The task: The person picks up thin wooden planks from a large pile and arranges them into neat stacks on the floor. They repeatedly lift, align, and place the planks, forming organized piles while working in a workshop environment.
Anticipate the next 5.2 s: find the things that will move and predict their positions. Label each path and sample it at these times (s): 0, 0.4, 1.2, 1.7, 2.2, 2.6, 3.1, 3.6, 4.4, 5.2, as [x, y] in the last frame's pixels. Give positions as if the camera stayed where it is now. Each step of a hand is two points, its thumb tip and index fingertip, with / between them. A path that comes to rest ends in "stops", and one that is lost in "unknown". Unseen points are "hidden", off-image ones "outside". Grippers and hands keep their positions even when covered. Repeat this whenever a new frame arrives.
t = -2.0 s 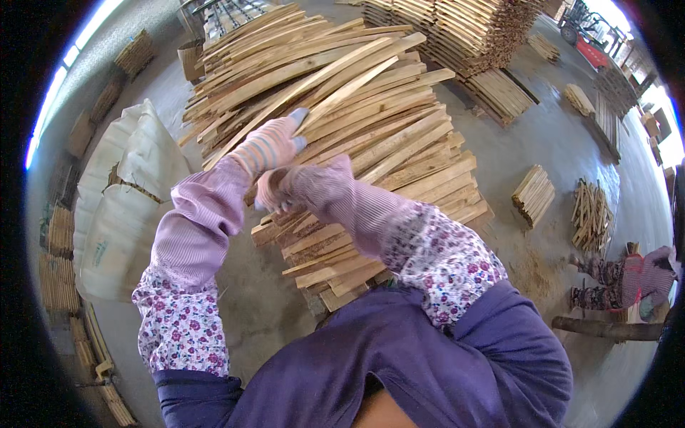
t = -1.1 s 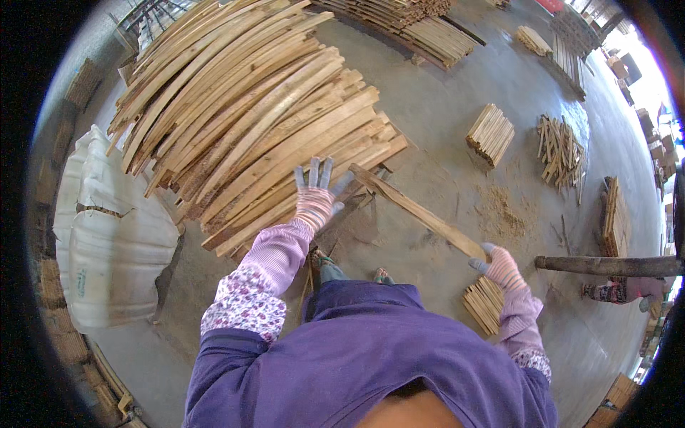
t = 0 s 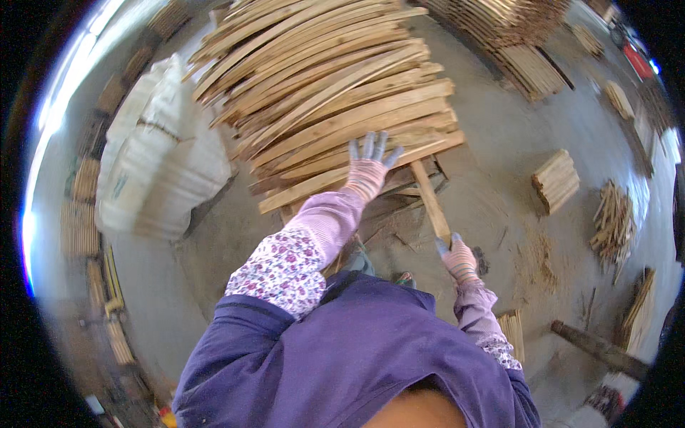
long tapered wooden plank: [431, 201] [444, 234] stops
long flat wooden plank: [359, 171] [359, 171] [353, 176] [361, 181] [426, 289] [380, 283] [368, 289] [360, 273] [386, 293] [386, 293]
left hand: [376, 167]/[398, 148] [353, 197]/[352, 168] [308, 189]/[308, 181] [329, 196]/[333, 191] [337, 215]/[351, 200] [323, 198]/[342, 192] [318, 195]/[344, 189] [322, 202]/[348, 183] [365, 216]/[364, 191] [488, 246]/[491, 227]
right hand: [437, 242]/[454, 235] [456, 241]/[466, 220] [399, 228]/[405, 209] [418, 206]/[433, 161] [456, 320]/[473, 315] [390, 323]/[413, 319] [376, 322]/[397, 315] [357, 277]/[374, 276] [417, 299]/[411, 293] [555, 291]/[555, 281]

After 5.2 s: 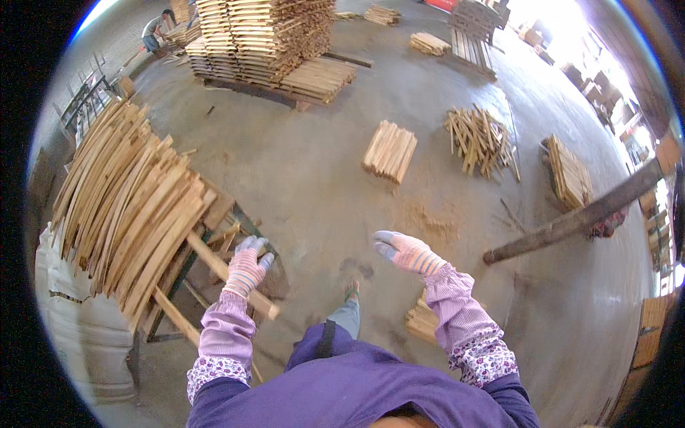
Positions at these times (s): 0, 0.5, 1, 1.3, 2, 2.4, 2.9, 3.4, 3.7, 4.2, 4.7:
wide layered stack of planks: [319, 79] [319, 79] [319, 79] [319, 79] [329, 85] [334, 80] [328, 76] [331, 81] stops
left hand: [270, 258]/[264, 241] [369, 144]/[367, 138] [326, 92]/[322, 93] [304, 81]/[302, 82] [298, 96]/[295, 94] [304, 91]/[303, 91] stops
right hand: [378, 249]/[377, 239] [470, 265]/[469, 271] [395, 70]/[395, 75] [375, 64]/[372, 70] unknown

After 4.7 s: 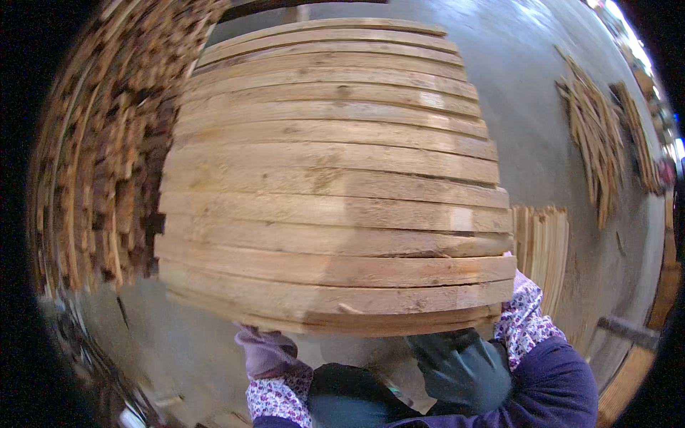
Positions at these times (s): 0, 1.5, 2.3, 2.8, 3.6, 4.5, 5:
wide layered stack of planks: [334, 171] [516, 159] [517, 157] [514, 136] [543, 138] stops
thin pale wooden plank: hidden hidden hidden [399, 154] [540, 133] [472, 240] [306, 256]
narrow tan wooden plank: hidden hidden hidden hidden hidden [619, 131] [595, 123]
left hand: [251, 267]/[247, 257] [423, 94]/[410, 89] [427, 73]/[413, 69] [414, 67]/[399, 69] [464, 159]/[437, 149] [489, 251]/[500, 217] [335, 280]/[326, 259]

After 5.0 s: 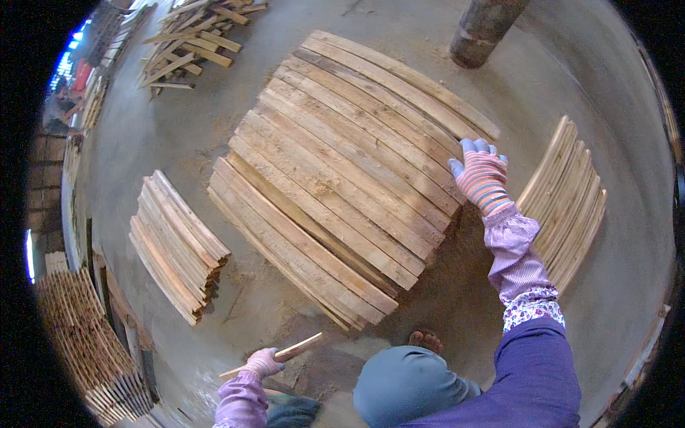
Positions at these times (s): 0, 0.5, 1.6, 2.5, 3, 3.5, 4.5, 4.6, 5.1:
thin pale wooden plank: [273, 356] [295, 366] [277, 393] stops
narrow tan wooden plank: [383, 94] [361, 93] [387, 99] stops
light orange wooden plank: hidden hidden [291, 255] [267, 289] [291, 271] [284, 291] hidden hidden [251, 317]
left hand: [285, 368]/[279, 356] [291, 360]/[283, 354] [313, 281]/[296, 272] [276, 305]/[300, 292] [323, 285]/[310, 270] [308, 294]/[302, 270] [322, 279]/[291, 273] [324, 277]/[291, 272] [324, 275]/[306, 262]
right hand: [454, 163]/[468, 144] [436, 157]/[445, 139] [341, 290]/[333, 241] [344, 292]/[336, 249] [344, 288]/[337, 278] [341, 313]/[341, 260] [369, 251]/[370, 228] [368, 253]/[368, 230] [382, 256]/[375, 234]

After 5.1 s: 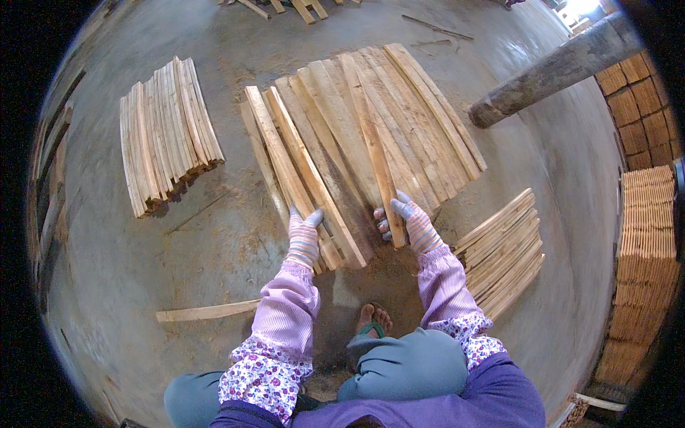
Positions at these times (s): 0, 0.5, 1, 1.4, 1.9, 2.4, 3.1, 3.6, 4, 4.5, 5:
reddish wooden plank: [374, 150] [369, 158] [209, 189] [196, 329] [205, 324] stops
light orange wooden plank: [314, 177] [314, 177] [314, 177] [314, 177] [271, 188] [279, 193] [293, 200] [216, 307] [235, 324] [235, 324] hidden
brownish wooden plank: hidden hidden hidden hidden hidden hidden [335, 175] [324, 170] [262, 208] [210, 325] [208, 322]
pale narrow wooden plank: hidden hidden hidden hidden [304, 163] [312, 176] [301, 183] stops
left hand: [325, 209]/[303, 197] [339, 205]/[292, 182] [230, 203]/[214, 177] [190, 337]/[189, 317] [294, 214]/[289, 204] [290, 213]/[293, 212] [274, 171]/[269, 173] [195, 320]/[196, 304] [235, 296]/[233, 267] [223, 339]/[221, 317] [261, 300]/[261, 280]
right hand: [393, 203]/[387, 191] [376, 223]/[370, 207] [356, 234]/[356, 213] [333, 255]/[342, 226] [327, 278]/[330, 234] [357, 255]/[345, 233] [341, 288]/[331, 259] [366, 252]/[365, 224] [344, 285]/[327, 262] [349, 208]/[352, 191] [364, 212]/[369, 186]

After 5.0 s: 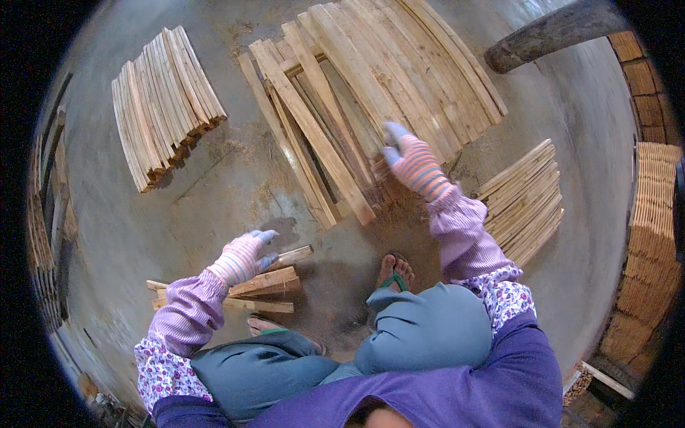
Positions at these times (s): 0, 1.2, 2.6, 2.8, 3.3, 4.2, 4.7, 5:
pale narrow wooden plank: [308, 131] [285, 145] [289, 123] [294, 113] [310, 129] [316, 126] [317, 124] [324, 123]
pale flat wooden plank: [330, 107] hidden [311, 132] [314, 126] [318, 123] [326, 124] [327, 123] [334, 122]
dark-edged wooden plank: [369, 94] [369, 94] [366, 99] [365, 98] [474, 88] [516, 166] stops
left hand: [272, 259]/[271, 237] [307, 173]/[299, 146] [317, 139]/[319, 139] [332, 136]/[309, 132] [347, 142]/[306, 133] [348, 139]/[305, 131] [346, 142]/[309, 132] [354, 145]/[322, 107]
right hand: [377, 155]/[381, 127] [388, 41]/[412, 2] [405, 156]/[397, 139] [404, 157]/[392, 139] [453, 154]/[465, 138] [432, 163]/[448, 148] [421, 175]/[426, 164] [417, 170]/[424, 159]

